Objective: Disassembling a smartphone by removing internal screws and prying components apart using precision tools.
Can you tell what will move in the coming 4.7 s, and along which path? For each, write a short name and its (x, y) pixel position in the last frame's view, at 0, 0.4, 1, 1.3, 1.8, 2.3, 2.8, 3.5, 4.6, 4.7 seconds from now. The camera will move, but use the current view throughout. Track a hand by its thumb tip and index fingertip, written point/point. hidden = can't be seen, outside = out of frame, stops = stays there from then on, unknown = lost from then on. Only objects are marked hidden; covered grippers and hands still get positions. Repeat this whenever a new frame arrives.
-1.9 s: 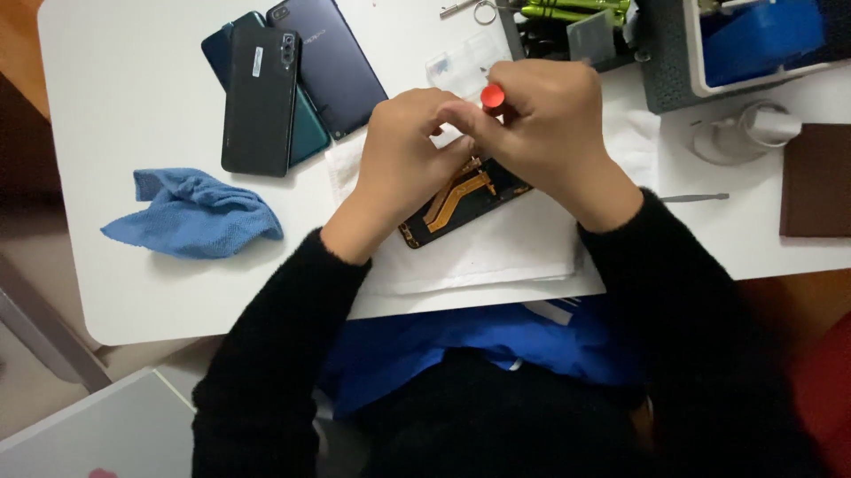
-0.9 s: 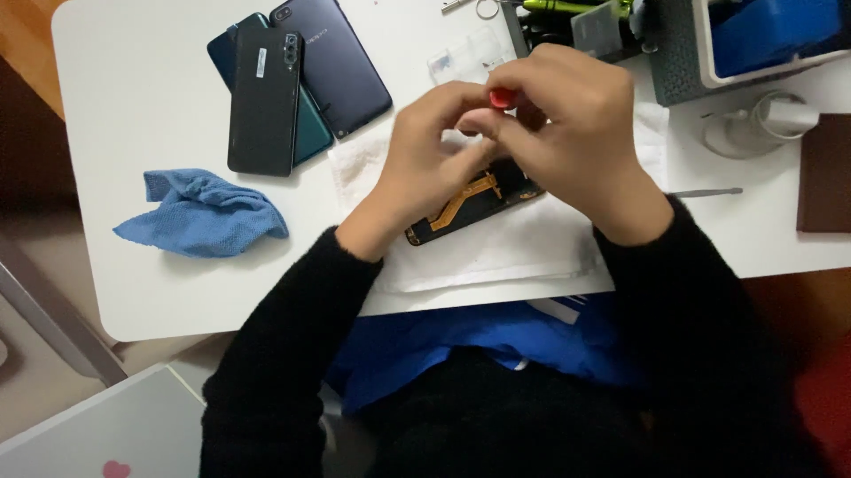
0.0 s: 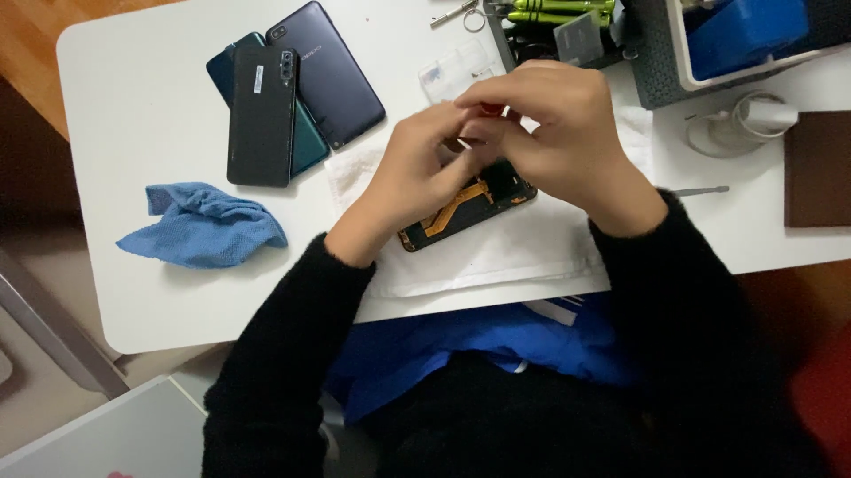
red precision screwdriver: (491, 112) (476, 113) (481, 119) (479, 123) (542, 85) (515, 66) (512, 68) (525, 67) (519, 70) (519, 71)
opened smartphone with orange flex cables: (465, 202) (466, 199) (464, 198) (464, 196) (464, 194) (468, 194) (469, 191) (474, 185) stops
left hand: (490, 145)/(503, 129) (478, 142)/(477, 152) (475, 139)/(489, 138) (480, 139)/(474, 148) (479, 174)/(448, 139) (441, 262)/(435, 167) (442, 259)/(434, 166) (459, 242)/(451, 154) (464, 239)/(449, 152) (479, 233)/(448, 131)
right hand: (466, 112)/(462, 106) (465, 118)/(459, 96) (463, 137)/(446, 105) (442, 139)/(486, 124) (522, 60)/(536, 81) (502, 61)/(512, 63) (499, 64)/(504, 65) (516, 55)/(527, 64) (509, 58)/(519, 70) (508, 60)/(520, 69)

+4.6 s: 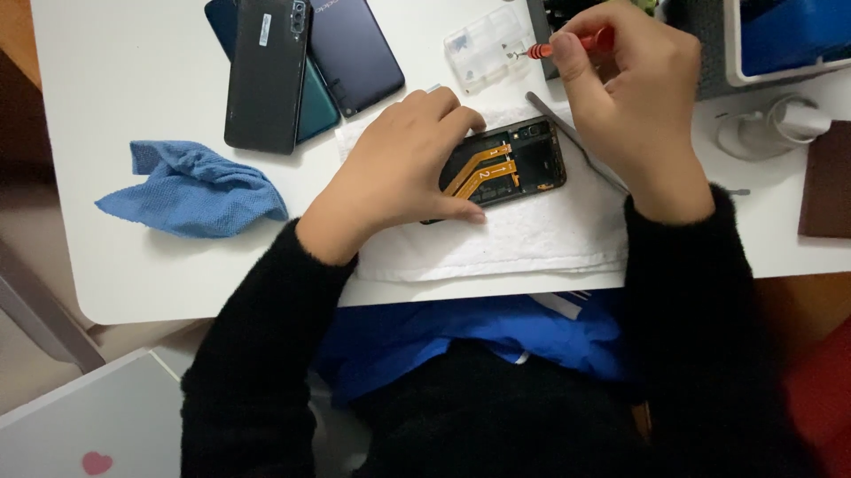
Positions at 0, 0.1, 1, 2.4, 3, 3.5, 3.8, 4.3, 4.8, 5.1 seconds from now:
red precision screwdriver: (565, 46) (565, 47) (556, 54) (572, 50) (534, 91) (477, 121) (483, 116) (485, 114) (570, 75) (535, 111)
left hand: (481, 225)/(474, 131) (500, 221)/(476, 108) (514, 164)/(485, 78) (505, 149)/(479, 83) (403, 98)/(416, 82) (395, 154)/(369, 174) (395, 162)/(375, 183) (417, 158)/(399, 167) (415, 104)/(427, 105) (427, 100)/(440, 104)
right hand: (557, 31)/(564, 47) (556, 33)/(564, 46) (549, 44)/(552, 56) (563, 36)/(580, 59) (540, 60)/(544, 72) (479, 90)/(490, 110) (490, 81)/(495, 104) (496, 78)/(497, 102) (636, 64)/(598, 58) (558, 124)/(549, 99)

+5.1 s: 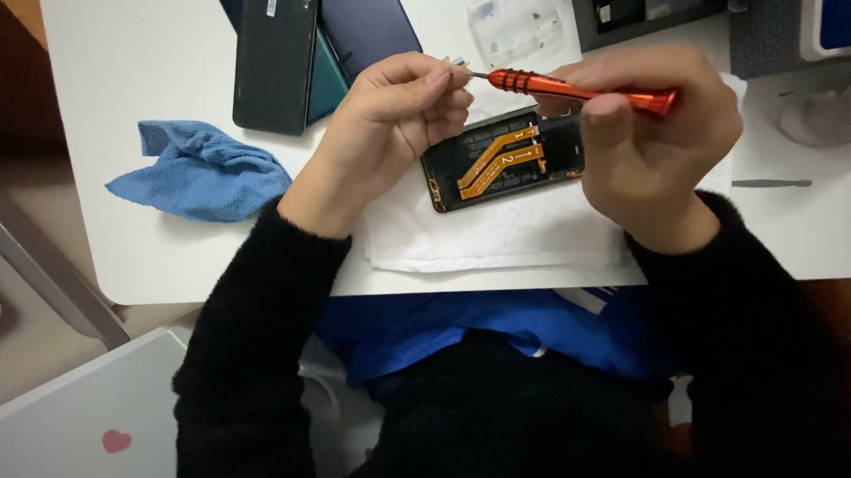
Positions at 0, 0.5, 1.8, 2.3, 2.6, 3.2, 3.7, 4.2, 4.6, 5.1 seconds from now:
red precision screwdriver: (569, 89) (564, 91) (586, 76) (530, 105) (508, 115) (495, 121) stops
left hand: (445, 74)/(460, 79) (445, 73)/(460, 77) (464, 87)/(480, 87) (427, 108)/(422, 115) (414, 154)/(410, 140) stops
right hand: (598, 105)/(587, 74) (589, 108)/(581, 77) (619, 96)/(614, 63) (552, 91)/(543, 85) (519, 109)/(513, 100) (497, 122)/(500, 108) stops

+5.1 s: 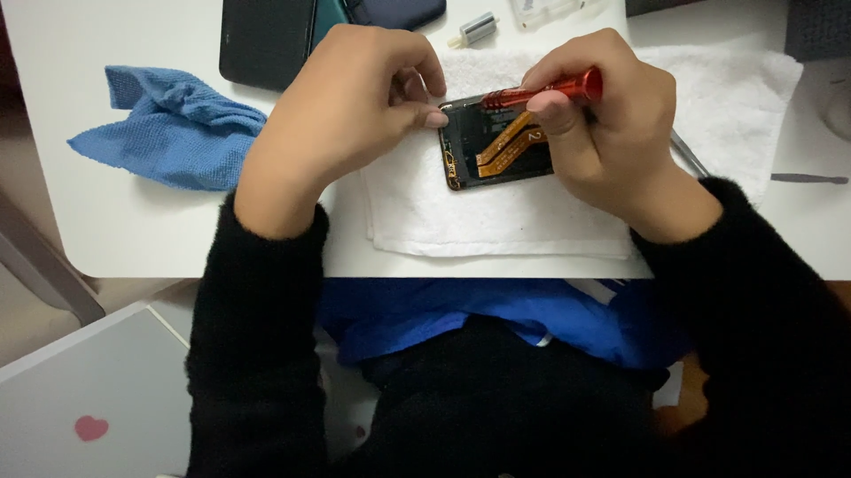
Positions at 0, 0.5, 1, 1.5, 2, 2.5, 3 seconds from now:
red precision screwdriver: (532, 96) (509, 61) (479, 56) (468, 79) (487, 60) (470, 67) (462, 71)
left hand: (436, 121)/(431, 103) (446, 114)/(446, 113) (478, 80)/(475, 87) (508, 116)/(476, 88) (493, 92)/(504, 67) (490, 95)/(471, 76) (496, 116)/(473, 87)
right hand: (539, 97)/(539, 78) (478, 54)/(510, 73) (450, 61)/(524, 82) (440, 69)/(517, 77) (444, 80)/(524, 65) (435, 88)/(496, 69) (442, 86)/(499, 80)

